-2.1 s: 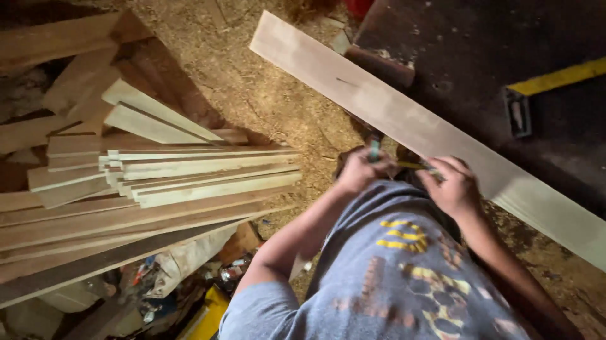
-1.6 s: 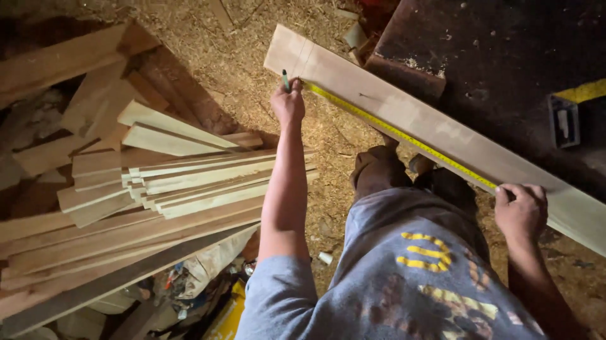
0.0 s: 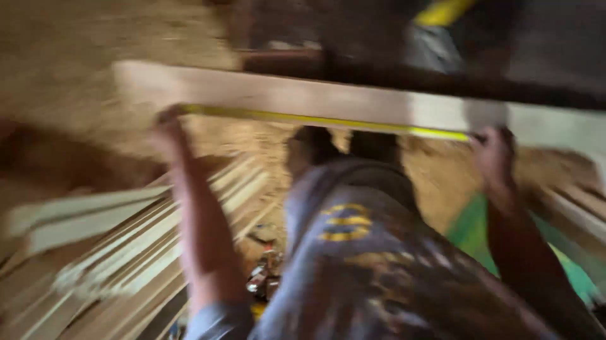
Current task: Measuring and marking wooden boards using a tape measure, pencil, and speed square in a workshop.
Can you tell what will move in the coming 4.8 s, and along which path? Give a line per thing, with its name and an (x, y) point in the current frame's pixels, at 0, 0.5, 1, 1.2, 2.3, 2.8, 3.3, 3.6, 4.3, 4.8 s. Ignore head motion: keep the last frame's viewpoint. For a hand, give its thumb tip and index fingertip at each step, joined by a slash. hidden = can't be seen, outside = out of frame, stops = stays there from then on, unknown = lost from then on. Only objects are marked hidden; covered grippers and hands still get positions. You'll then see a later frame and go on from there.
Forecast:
tape measure with yellow blade: (478, 140) (512, 146) (504, 142) (507, 140) outside outside outside outside outside outside
green pencil: hidden hidden hidden hidden (473, 128) (567, 141) outside outside outside outside
right hand: (471, 139)/(480, 137) (505, 144)/(515, 143) (497, 142)/(510, 140) (503, 140)/(515, 136) outside outside outside outside outside outside

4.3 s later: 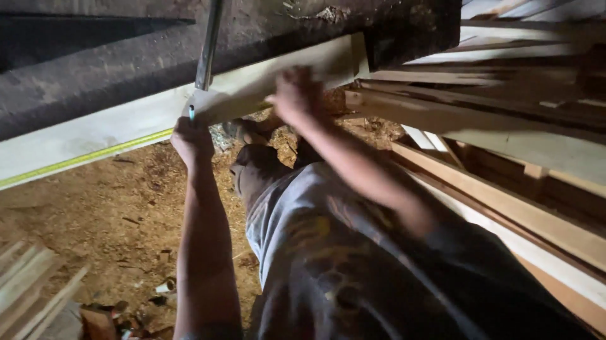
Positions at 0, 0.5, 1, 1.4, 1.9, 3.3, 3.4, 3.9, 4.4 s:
tape measure with yellow blade: (277, 101) (367, 71) (358, 74) (355, 77) (349, 78) stops
green pencil: (191, 113) (190, 114) (188, 112) (185, 112) (299, 55) (328, 65) (330, 71) (328, 50) (331, 61)
left hand: (199, 116)/(195, 127) (196, 118)/(194, 130) (199, 117)/(195, 129) (203, 117)/(195, 127) (320, 48)/(325, 54) (338, 65)/(332, 73) (339, 68)/(334, 75) (350, 43)/(345, 54) (347, 58)/(343, 67)
right hand: (274, 96)/(282, 81) (359, 73)/(365, 72) (350, 74)/(357, 73) (348, 76)/(355, 75) (353, 78)/(354, 75) (361, 76)/(352, 42) (363, 79)/(358, 50) (352, 80)/(352, 72) (359, 80)/(356, 64)

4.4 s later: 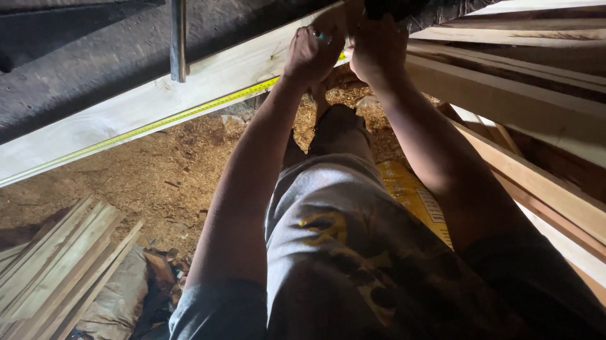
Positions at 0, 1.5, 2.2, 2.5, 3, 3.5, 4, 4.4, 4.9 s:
tape measure with yellow blade: (351, 53) (381, 171) (218, 218) (149, 216) (40, 164) outside outside outside outside
green pencil: (320, 36) hidden (75, 258) (70, 274) outside outside outside outside outside
left hand: (339, 30)/(337, 43) (143, 200)/(154, 184) (71, 263)/(73, 256) (66, 265)/(64, 259) outside outside outside outside outside
right hand: (365, 53)/(362, 31) (386, 162)/(392, 154) (250, 180)/(258, 177) (168, 197)/(180, 194) (96, 124)/(108, 117) outside/(1, 166) outside outside outside

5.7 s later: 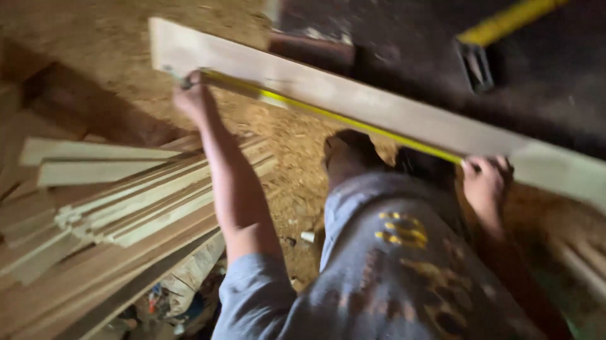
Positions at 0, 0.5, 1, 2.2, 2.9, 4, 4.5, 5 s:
tape measure with yellow blade: (472, 166) (484, 159) (481, 157) (474, 157) (475, 157) (477, 156) (518, 198) (582, 214)
green pencil: (176, 76) (176, 76) (173, 76) (343, 101) (346, 110) (249, 108) (217, 113) (299, 132)
left hand: (195, 73)/(197, 75) (198, 77)/(200, 71) (192, 74)/(194, 72) (359, 100)/(350, 115) (359, 106)/(357, 115) (258, 100)/(265, 108) (234, 104)/(229, 102) (323, 125)/(322, 119)
right hand: (465, 161)/(469, 165) (471, 155)/(482, 158) (469, 153)/(484, 155) (466, 155)/(482, 155) (466, 155)/(481, 156) (469, 153)/(481, 155) (500, 186)/(506, 185) (552, 198)/(555, 198)

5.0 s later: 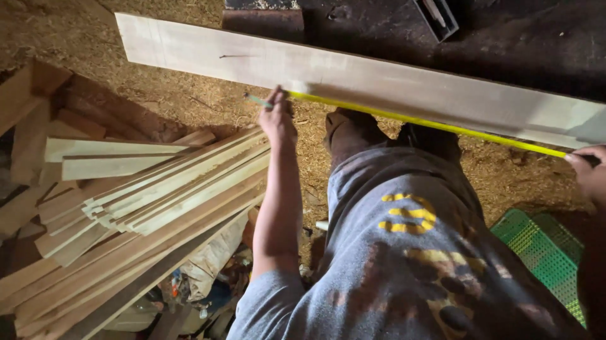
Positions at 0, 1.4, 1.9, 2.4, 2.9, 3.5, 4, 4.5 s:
tape measure with yellow blade: (583, 160) (597, 140) (603, 140) (602, 136) (568, 136) stops
green pencil: (259, 101) (296, 83) (300, 83) (304, 83) (431, 79) (470, 96) (459, 92) (488, 104)
left hand: (281, 91)/(281, 86) (320, 87)/(315, 89) (320, 91)/(321, 86) (323, 91)/(324, 88) (459, 66)/(466, 79) (488, 106)/(484, 108) (464, 108)/(481, 99) (517, 113)/(507, 113)
right hand: (567, 153)/(572, 153) (578, 138)/(581, 138) (574, 132)/(588, 137) (577, 132)/(600, 128) (572, 140)/(585, 131) (565, 134)/(590, 126) (566, 133)/(590, 126) (573, 137)/(590, 126)

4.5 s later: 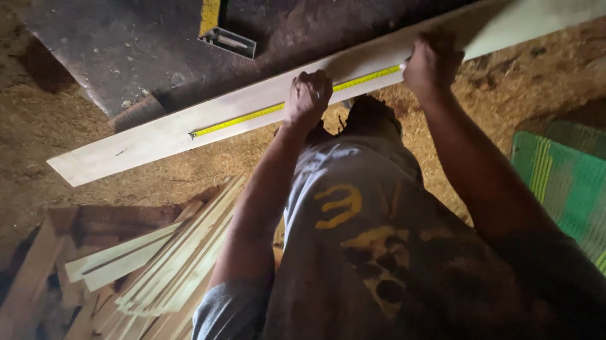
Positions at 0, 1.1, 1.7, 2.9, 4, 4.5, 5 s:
tape measure with yellow blade: (408, 65) (562, 65) outside outside outside outside outside
green pencil: (301, 83) (248, 140) (321, 101) (316, 101) (314, 89) (477, 7) (496, 6)
left hand: (326, 77)/(326, 80) (268, 129)/(264, 124) (335, 92)/(333, 90) (330, 92)/(332, 94) (331, 79)/(329, 82) (510, 1)/(507, 7) outside/(516, 16)
right hand: (414, 63)/(419, 46) (537, 65)/(543, 60) outside outside outside outside outside

